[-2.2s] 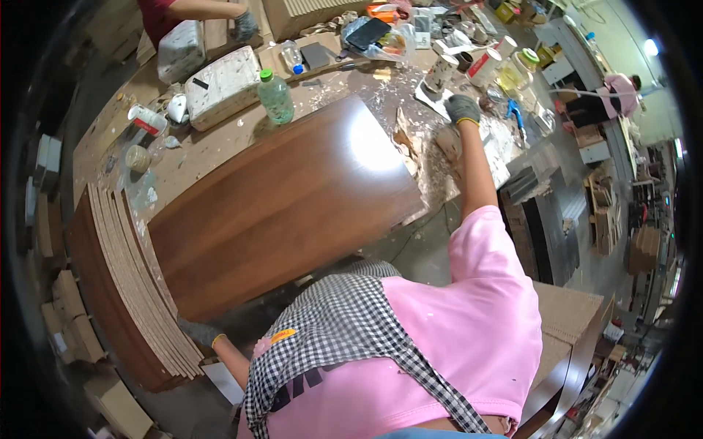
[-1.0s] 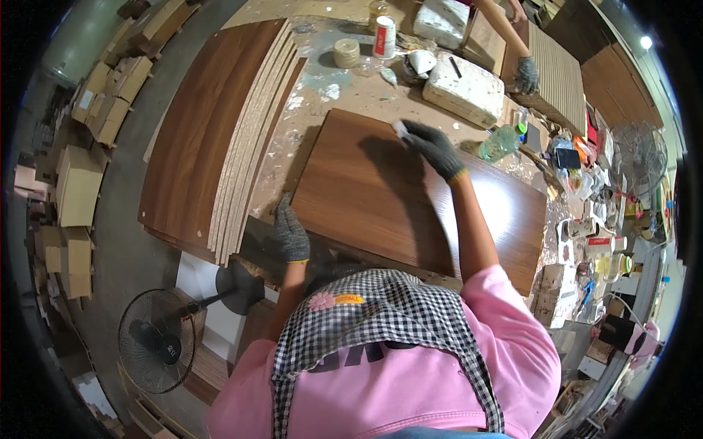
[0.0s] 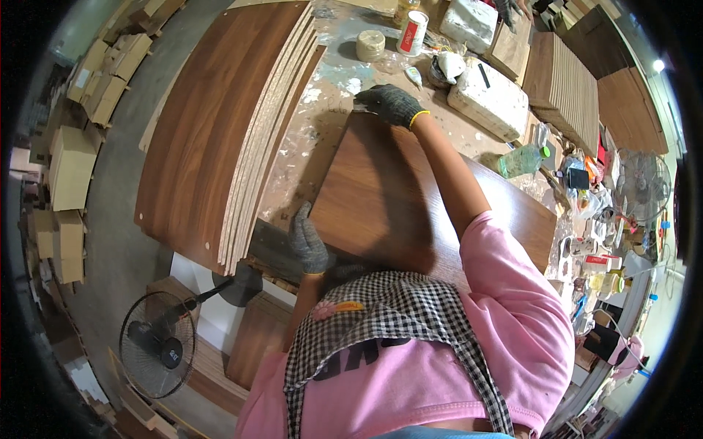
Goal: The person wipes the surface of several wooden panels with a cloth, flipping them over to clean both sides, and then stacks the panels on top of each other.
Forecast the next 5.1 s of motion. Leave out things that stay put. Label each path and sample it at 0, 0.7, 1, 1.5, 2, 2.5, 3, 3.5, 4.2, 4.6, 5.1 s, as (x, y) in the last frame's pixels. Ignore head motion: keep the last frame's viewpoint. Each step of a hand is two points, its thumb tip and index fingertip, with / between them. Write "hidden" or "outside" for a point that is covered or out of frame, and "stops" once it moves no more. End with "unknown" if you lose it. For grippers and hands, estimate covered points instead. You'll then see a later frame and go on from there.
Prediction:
brown wood-grain panel: (423, 203) (431, 206) (437, 209) (442, 215) (441, 220) (437, 219) (428, 219) (425, 214) (436, 216) (444, 221) (444, 221)
stained pale cloth: (541, 268) (541, 268) (541, 268) (541, 268) (541, 268) (541, 268) (541, 268) (541, 268) (546, 251) (408, 137) (560, 218)
small sanding block: (360, 104) (417, 119) (377, 101) (492, 159) (481, 163) (517, 179) (565, 222) hidden hidden hidden hidden
left hand: (305, 221)/(307, 208) (305, 222)/(306, 208) (304, 220)/(306, 206) (303, 221)/(303, 205) (296, 218)/(296, 202) (291, 213)/(289, 199) (283, 211)/(280, 201) (268, 209)/(265, 197) (307, 182)/(295, 176) (316, 182)/(302, 177) (315, 184)/(304, 176)
right hand: (368, 108)/(358, 100) (419, 121)/(411, 114) (384, 107)/(375, 97) (491, 164)/(489, 155) (485, 168)/(480, 161) (521, 189)/(518, 180) (565, 224)/(568, 221) (569, 255)/(572, 255) (558, 245)/(558, 245) (411, 165)/(421, 144) (555, 227)/(556, 228)

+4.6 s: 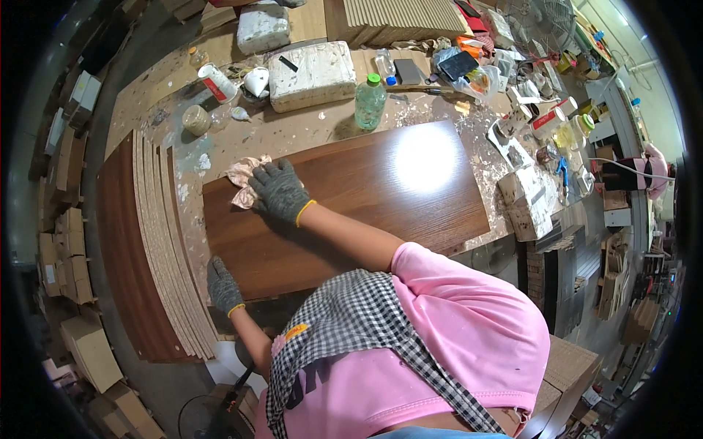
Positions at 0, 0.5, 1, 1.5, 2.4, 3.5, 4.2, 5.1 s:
brown wood-grain panel: (346, 209) (344, 209) (321, 212) (316, 208) (343, 216) (348, 207) (325, 218) (344, 211)
stained pale cloth: (246, 179) (465, 112) (365, 135) (347, 143) (313, 160) (500, 188) (203, 254) (514, 219)
left hand: (217, 261)/(212, 261) (219, 262)/(213, 259) (223, 263)/(213, 254) (226, 262)/(216, 254) (218, 265)/(211, 259) (206, 262)/(199, 257) (188, 266)/(197, 255) (221, 252)/(207, 242)
right hand: (259, 200)/(256, 177) (464, 125)/(469, 124) (361, 139)/(369, 135) (199, 197)/(201, 193) (324, 177)/(326, 174) (497, 192)/(502, 190) (224, 296)/(212, 277) (516, 216)/(519, 220)

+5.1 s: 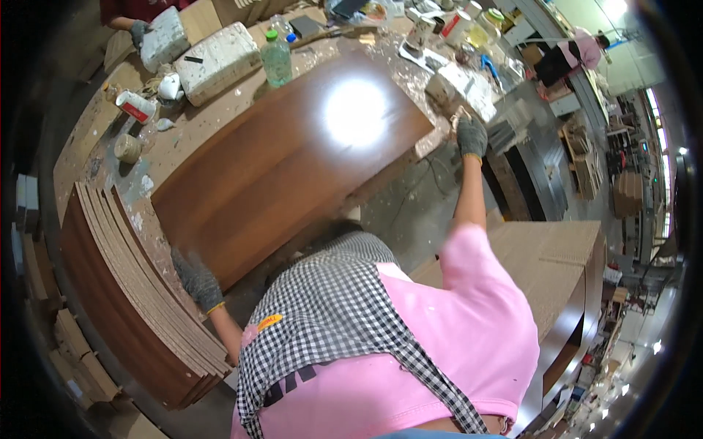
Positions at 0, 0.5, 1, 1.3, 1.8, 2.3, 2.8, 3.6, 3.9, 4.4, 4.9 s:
brown wood-grain panel: (291, 167) (291, 166) (280, 164) (273, 160) (273, 164) (272, 164) (280, 164) (273, 167) (280, 158) (281, 157) (273, 169)
stained pale cloth: (459, 119) (384, 95) (378, 72) (380, 70) (381, 71) (380, 70) (384, 68) (368, 72) (378, 67) (373, 64) (370, 63)
left hand: (189, 252)/(173, 250) (178, 249)/(174, 249) (181, 253)/(183, 256) (183, 250)/(185, 255) (184, 248)/(181, 251) (183, 248)/(185, 253) (174, 219)/(171, 210) (171, 225)/(164, 216) (160, 213)/(162, 214) stops
right hand: (459, 113)/(464, 117) (387, 110)/(382, 99) (373, 75)/(381, 73) (378, 74)/(381, 70) (377, 75)/(384, 72) (374, 76)/(381, 71) (379, 68)/(388, 70) (364, 69)/(376, 77) (376, 67)/(381, 69) (373, 79)/(377, 68) (369, 66)/(373, 66)

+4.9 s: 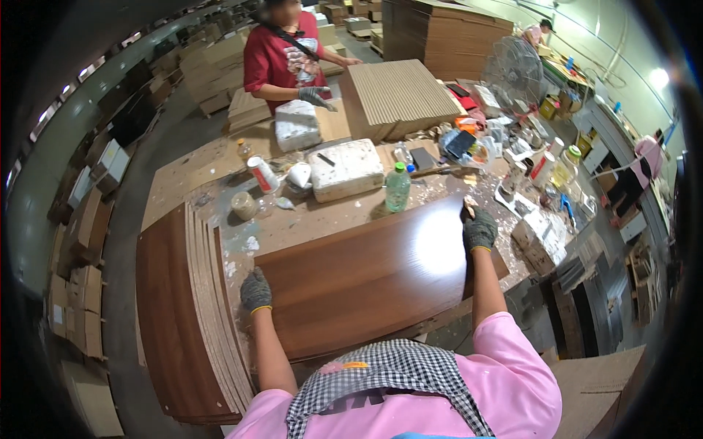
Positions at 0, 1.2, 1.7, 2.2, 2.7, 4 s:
brown wood-grain panel: (373, 280) (376, 279) (383, 275) (382, 275) (378, 274) (373, 251)
stained pale cloth: (470, 206) (472, 207) (469, 209) (469, 210) (468, 211) (525, 197)
left hand: (256, 270)/(255, 279) (256, 269)/(251, 267) (253, 274)/(251, 275) (252, 273)/(253, 281) (247, 271)/(248, 284) (192, 267)/(196, 260)
right hand: (469, 209)/(472, 209) (469, 208)/(475, 207) (467, 218)/(473, 209) (466, 216)/(472, 210) (463, 224)/(467, 213) (525, 182)/(528, 162)

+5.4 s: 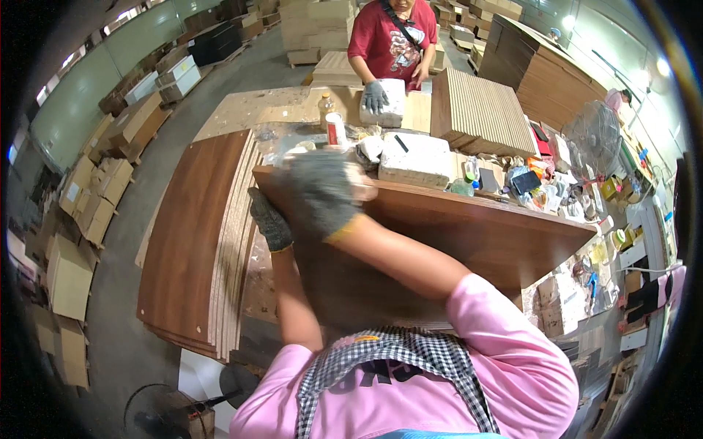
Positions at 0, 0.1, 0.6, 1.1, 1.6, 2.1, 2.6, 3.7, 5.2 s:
brown wood-grain panel: (423, 244) (438, 242) (422, 252) (428, 265) (436, 264) (437, 263) (440, 258) (432, 233) (433, 283)
stained pale cloth: (354, 181) (306, 161) (484, 203) (592, 258) (589, 240) (587, 239) (588, 236) (233, 137) (600, 272)
left hand: (260, 192)/(268, 182) (280, 179)/(280, 171) (260, 181)/(284, 179) (270, 198)/(249, 195) (252, 198)/(262, 190) (255, 197)/(259, 189) (245, 183)/(258, 177) (251, 169)/(285, 150) (250, 239)/(261, 229)
right hand: (288, 181)/(296, 182) (269, 167)/(276, 165) (476, 202)/(492, 191) (603, 266)/(615, 257) (598, 259)/(600, 250) (601, 255)/(600, 248) (599, 252)/(606, 245) (246, 156)/(254, 147) (603, 301)/(604, 292)

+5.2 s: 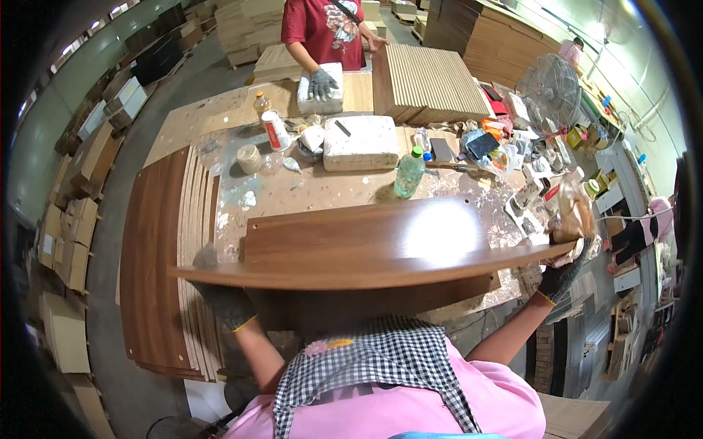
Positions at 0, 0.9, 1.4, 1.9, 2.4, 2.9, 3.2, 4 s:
brown wood-grain panel: (379, 274) (367, 283) (363, 270) (366, 268) (366, 272) (368, 272) (373, 263) (372, 262)
stained pale cloth: (569, 217) (533, 296) (544, 246) (267, 225) (360, 224) (381, 242) (493, 225) (504, 242)
left hand: (196, 271)/(205, 258) (234, 306)/(216, 299) (223, 318)/(226, 306) (247, 310)/(244, 303) (236, 318)/(228, 306) (233, 292)/(228, 282) (235, 287)/(230, 277) (240, 285)/(233, 282)
right hand: (579, 247)/(578, 236) (536, 272)/(538, 266) (527, 250)/(538, 229) (269, 234)/(273, 216) (365, 232)/(363, 231) (395, 277)/(391, 269) (488, 234)/(488, 237) (502, 247)/(504, 253)

